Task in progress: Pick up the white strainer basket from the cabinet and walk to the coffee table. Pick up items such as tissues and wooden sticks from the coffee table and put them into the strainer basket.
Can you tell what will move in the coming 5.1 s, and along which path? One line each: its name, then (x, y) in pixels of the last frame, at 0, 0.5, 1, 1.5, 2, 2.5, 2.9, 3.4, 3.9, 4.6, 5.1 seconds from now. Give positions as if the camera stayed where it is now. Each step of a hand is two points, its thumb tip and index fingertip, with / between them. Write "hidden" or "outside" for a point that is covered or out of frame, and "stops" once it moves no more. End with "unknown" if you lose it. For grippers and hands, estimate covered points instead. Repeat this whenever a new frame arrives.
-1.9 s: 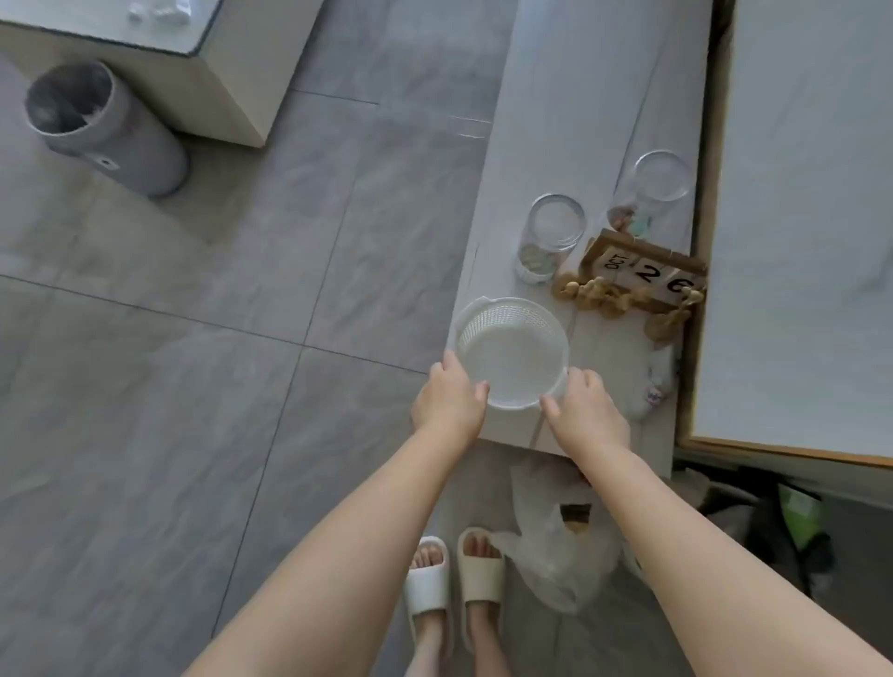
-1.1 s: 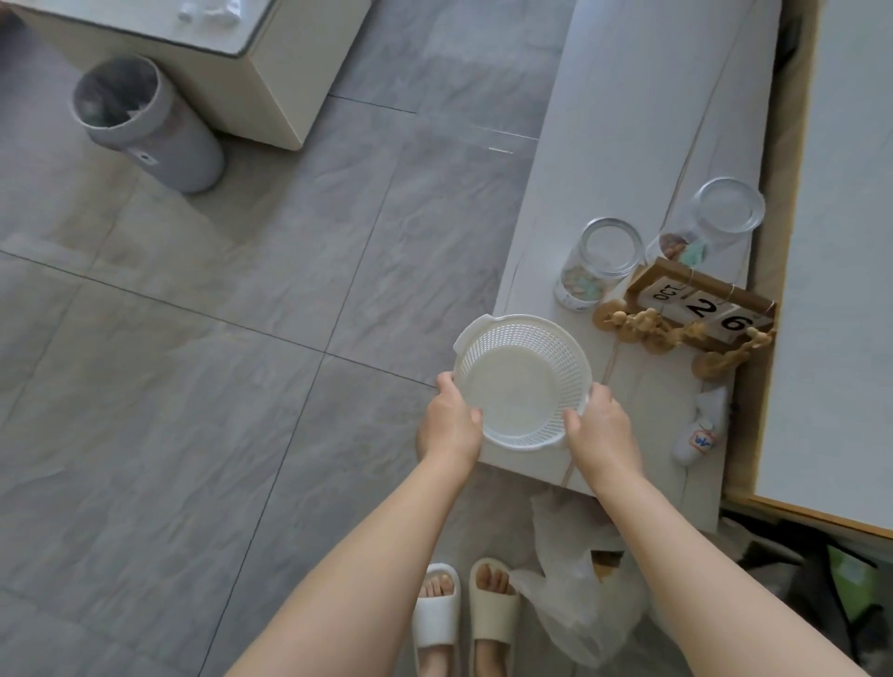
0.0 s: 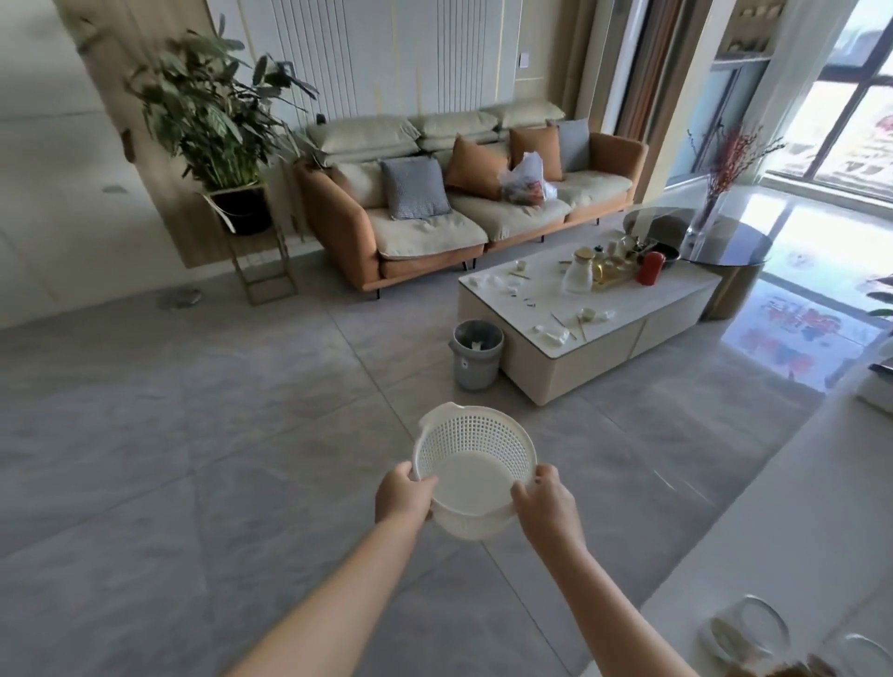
white plastic strainer basket: (474, 468) (390, 413) (424, 395) (483, 355) (494, 315) (492, 284) (495, 262) (482, 247) (484, 244) (498, 258) (482, 257)
left hand: (432, 478)/(434, 477) (353, 419)/(356, 410) (387, 397)/(385, 384) (448, 360)/(454, 349) (465, 314)/(475, 306) (470, 283)/(476, 276) (476, 261)/(479, 257) (465, 244)/(469, 239) (469, 240)/(472, 239) (488, 248)/(484, 255) (472, 252)/(475, 250)
right hand: (522, 483)/(528, 478) (428, 426)/(442, 419) (449, 414)/(474, 396) (509, 369)/(526, 354) (515, 324)/(531, 316) (512, 289)/(524, 284) (514, 266)/(514, 260) (497, 251)/(504, 249) (499, 246)/(508, 249) (514, 260)/(518, 261) (491, 261)/(498, 266)

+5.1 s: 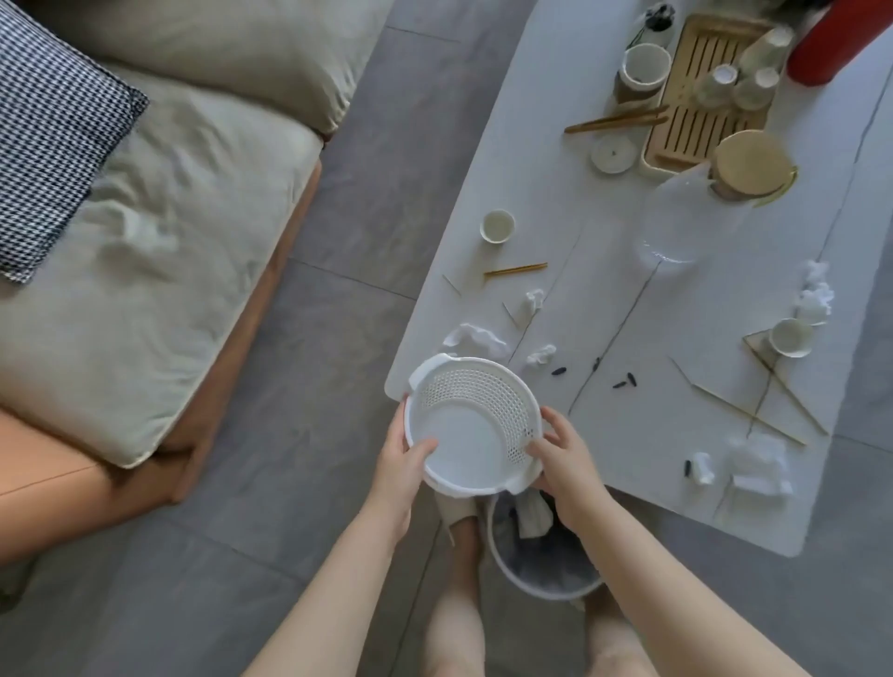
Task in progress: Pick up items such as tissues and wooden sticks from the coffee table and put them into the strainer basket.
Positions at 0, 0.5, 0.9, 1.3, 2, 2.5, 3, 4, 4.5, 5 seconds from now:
white plastic strainer basket: (473, 426) (377, 407) (367, 394) (390, 386) (428, 362) (448, 357) (454, 355) (536, 359) (625, 422) (673, 423)
crumpled white tissue: (443, 376) (443, 376) (438, 366) (449, 344) (414, 365) (431, 361) (438, 367) hidden hidden hidden
long twisted white tissue: (476, 336) (476, 336) (476, 336) (476, 336) (487, 336) (474, 339) (443, 347) hidden hidden hidden
left hand: (434, 443)/(423, 394) (329, 428)/(329, 378) (326, 413)/(324, 371) (352, 404)/(350, 362) (384, 370)/(390, 338) (406, 362)/(409, 331) (414, 358)/(416, 327) (491, 355)/(488, 326) (582, 407)/(586, 380) (634, 403)/(638, 376)
right hand: (519, 434)/(530, 404) (460, 378)/(465, 356) (447, 383)/(436, 357) (455, 359)/(458, 351) (489, 343)/(496, 325) (497, 341)/(488, 331) (544, 341)/(539, 341) (598, 338)/(596, 332) (696, 462)/(704, 453) (762, 468)/(758, 468)

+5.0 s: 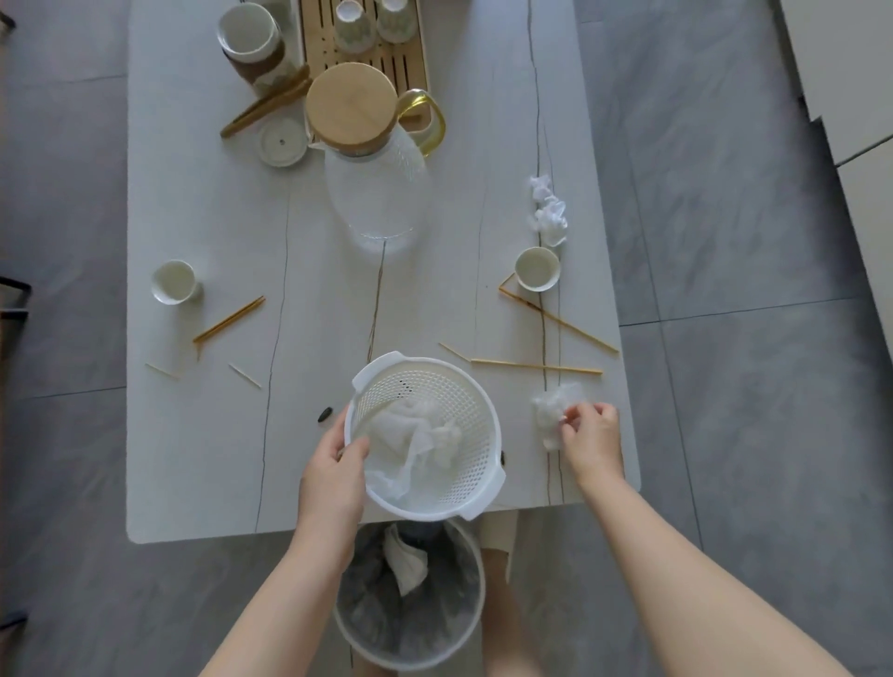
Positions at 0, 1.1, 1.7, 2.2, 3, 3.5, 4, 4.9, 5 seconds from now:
white plastic strainer basket: (424, 437) (440, 391) (445, 383) (416, 385) (386, 337) (412, 307) (416, 300) (371, 337) (368, 337)
folded white tissue: (557, 412) (422, 389) (427, 376) hidden hidden hidden hidden hidden hidden
large crumpled white tissue: (547, 211) (547, 211) (547, 211) (547, 211) (543, 208) (548, 197) (498, 200) (364, 368) (361, 368)
long wooden skewer: (537, 367) (527, 377) (493, 358) (453, 336) (419, 324) (446, 297) (449, 290) (411, 324) (409, 323)
long wooden skewer: (560, 321) (560, 321) (532, 322) (446, 334) (388, 321) (415, 292) (420, 287) (381, 319) (379, 317)
left hand: (366, 438)/(364, 400) (380, 398)/(388, 356) (383, 387)/(390, 347) (360, 398)/(365, 352) (328, 351)/(329, 310) (356, 320)/(355, 278) (361, 316)/(366, 269) (315, 350)/(319, 305) (314, 350)/(319, 304)
right hand: (569, 418)/(568, 419) (545, 372)/(535, 368) (565, 335)/(552, 324) (482, 332)/(466, 332) (544, 208)/(547, 200) (552, 186)/(549, 174) (491, 192)/(501, 182) (503, 321)/(508, 270) (502, 322)/(507, 271)

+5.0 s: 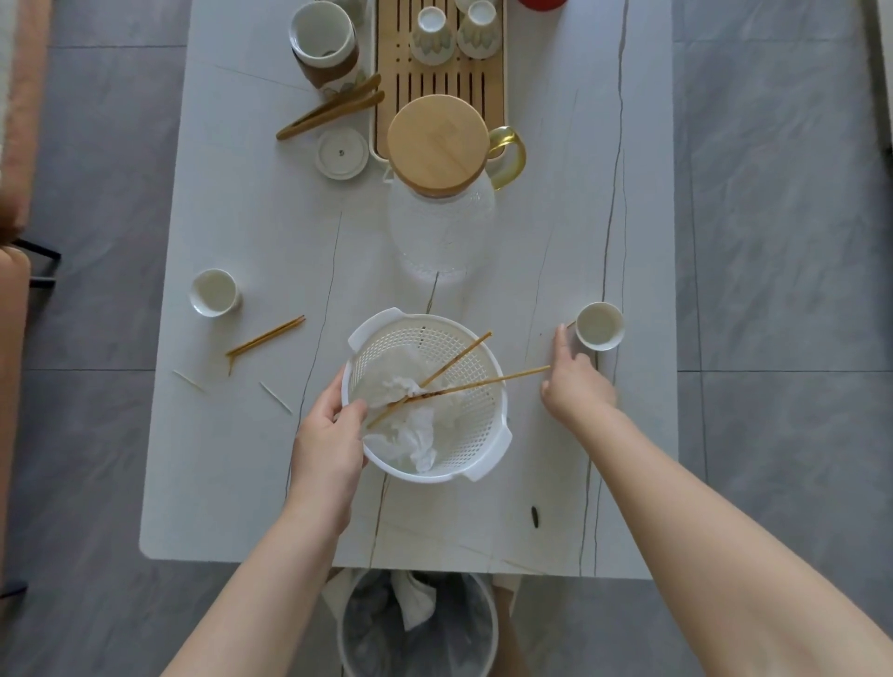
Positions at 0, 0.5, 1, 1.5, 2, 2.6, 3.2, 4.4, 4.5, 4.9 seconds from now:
white plastic strainer basket: (424, 398) (400, 425) (366, 473) (347, 492) (293, 520) (245, 519) (194, 538) (191, 530) (187, 532) (169, 533)
large crumpled white tissue: (409, 423) (384, 453) (350, 499) (332, 519) (284, 543) (239, 545) (191, 564) (195, 565) (190, 567) (171, 565)
long wooden skewer: (467, 385) (448, 412) (414, 457) (392, 476) (341, 498) (293, 498) (242, 513) (197, 527) (220, 512) (215, 506)
long wooden skewer: (435, 374) (413, 400) (379, 446) (361, 464) (307, 490) (257, 490) (207, 507) (190, 513) (192, 507) (180, 502)
wooden toothpick: (569, 325) (555, 347) (560, 346) (483, 400) hidden hidden hidden hidden hidden hidden
wooden toothpick: hidden (490, 401) (490, 401) (490, 401) (490, 401) (490, 401) (431, 397) hidden hidden (419, 400)
black sunflower seed: (534, 516) (534, 516) (534, 516) (534, 516) (536, 516) (423, 419) hidden hidden hidden hidden
black sunflower seed: hidden hidden hidden (454, 412) (454, 412) (454, 412) (411, 419) hidden hidden hidden
black sunflower seed: hidden hidden hidden hidden (437, 423) (437, 423) (388, 416) hidden hidden hidden
left hand: (363, 403)/(377, 360) (333, 428)/(342, 384) (296, 478)/(304, 434) (278, 500)/(284, 457) (225, 536)/(231, 489) (172, 546)/(183, 494) (119, 571)/(128, 513) (116, 567)/(123, 508) (111, 569)/(118, 510) (93, 574)/(101, 514)
right hand: (554, 376)/(565, 321) (540, 424)/(545, 361) (549, 414)/(558, 351) (518, 455)/(490, 395) (528, 528)/(547, 520) (448, 457)/(461, 419) (365, 461)/(382, 419) (177, 518)/(170, 501) (214, 475)/(205, 467) (359, 430)/(355, 427)

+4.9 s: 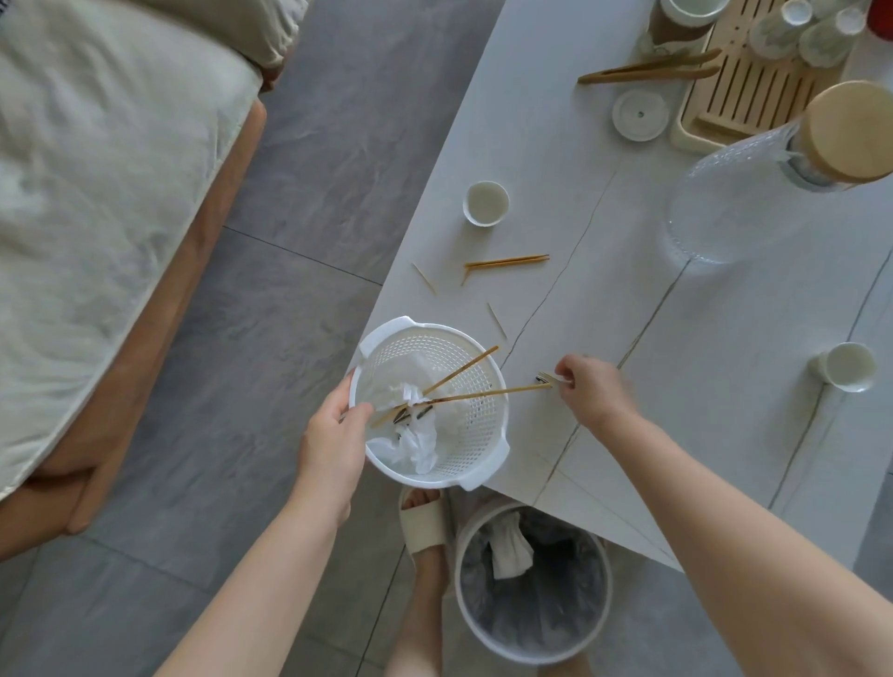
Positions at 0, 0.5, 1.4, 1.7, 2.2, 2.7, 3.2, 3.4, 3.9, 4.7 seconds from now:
white plastic strainer basket: (430, 403) (431, 401) (429, 393) (422, 391) (385, 375) (379, 367) (370, 369) (363, 371) (369, 365) (396, 353)
large crumpled white tissue: (414, 433) (417, 425) (415, 417) (404, 419) (370, 410) (366, 398) (356, 398) (346, 395) (352, 391) (382, 380)
long wooden skewer: (477, 395) (482, 390) (480, 384) (462, 383) (433, 361) (431, 352) (420, 352) (413, 355) (419, 357) (447, 342)
long wooden skewer: (446, 380) (449, 374) (446, 369) (433, 369) (400, 349) (397, 341) (387, 338) (381, 339) (387, 338) (416, 324)
wooden toothpick: (554, 377) hidden hidden (497, 349) hidden hidden hidden hidden hidden hidden
left hand: (365, 412)/(375, 364) (366, 406)/(378, 358) (365, 400)/(384, 352) (357, 401)/(371, 351) (319, 389)/(330, 339) (316, 376)/(326, 331) (303, 379)/(315, 330) (297, 378)/(306, 331) (303, 373)/(315, 323) (331, 361)/(338, 314)
right hand: (571, 379)/(560, 375) (543, 384)/(552, 373) (564, 370)/(558, 367) (507, 331)/(498, 324) (512, 319)/(512, 317) (486, 292)/(480, 286) (454, 270)/(450, 272) (433, 274)/(438, 264) (471, 289)/(472, 282) (538, 290)/(523, 278)

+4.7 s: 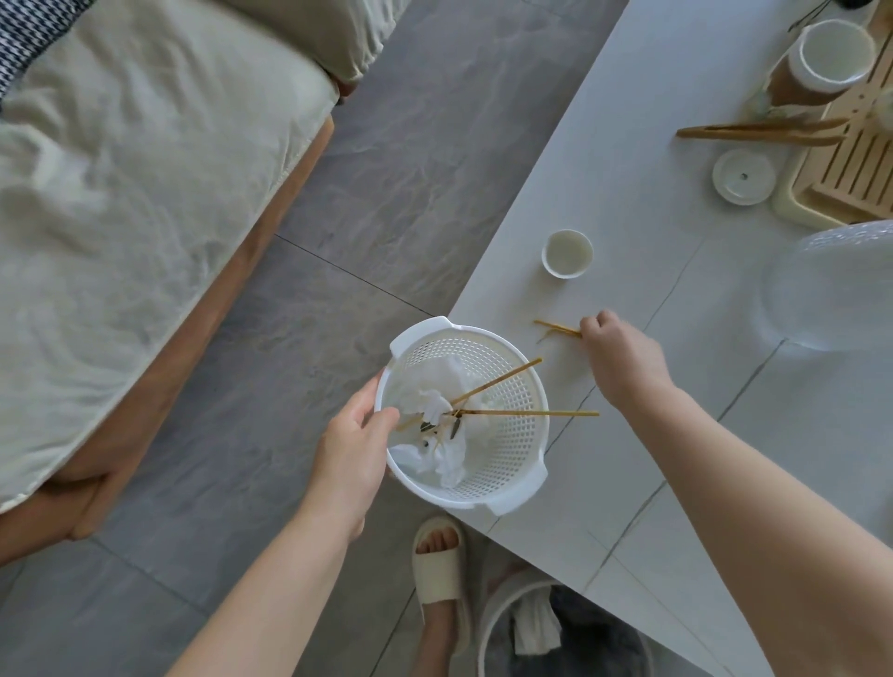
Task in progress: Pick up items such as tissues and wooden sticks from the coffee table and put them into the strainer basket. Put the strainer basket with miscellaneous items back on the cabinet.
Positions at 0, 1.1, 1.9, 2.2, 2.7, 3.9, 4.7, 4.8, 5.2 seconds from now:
white plastic strainer basket: (463, 416) (526, 388) (781, 553) outside hidden hidden outside outside outside
large crumpled white tissue: (445, 445) (505, 437) (780, 635) outside hidden hidden outside outside outside
long wooden skewer: (522, 412) (557, 384) outside outside hidden hidden outside outside outside
long wooden skewer: (488, 385) (537, 362) (827, 481) outside hidden hidden outside outside outside
short folded wooden stick: (567, 329) (516, 358) (771, 488) outside hidden hidden outside outside outside
left hand: (390, 415)/(405, 364) (452, 395)/(461, 347) (660, 566)/(661, 501) outside unknown
right hand: (614, 354)/(597, 339) (575, 328)/(569, 318) outside outside unknown

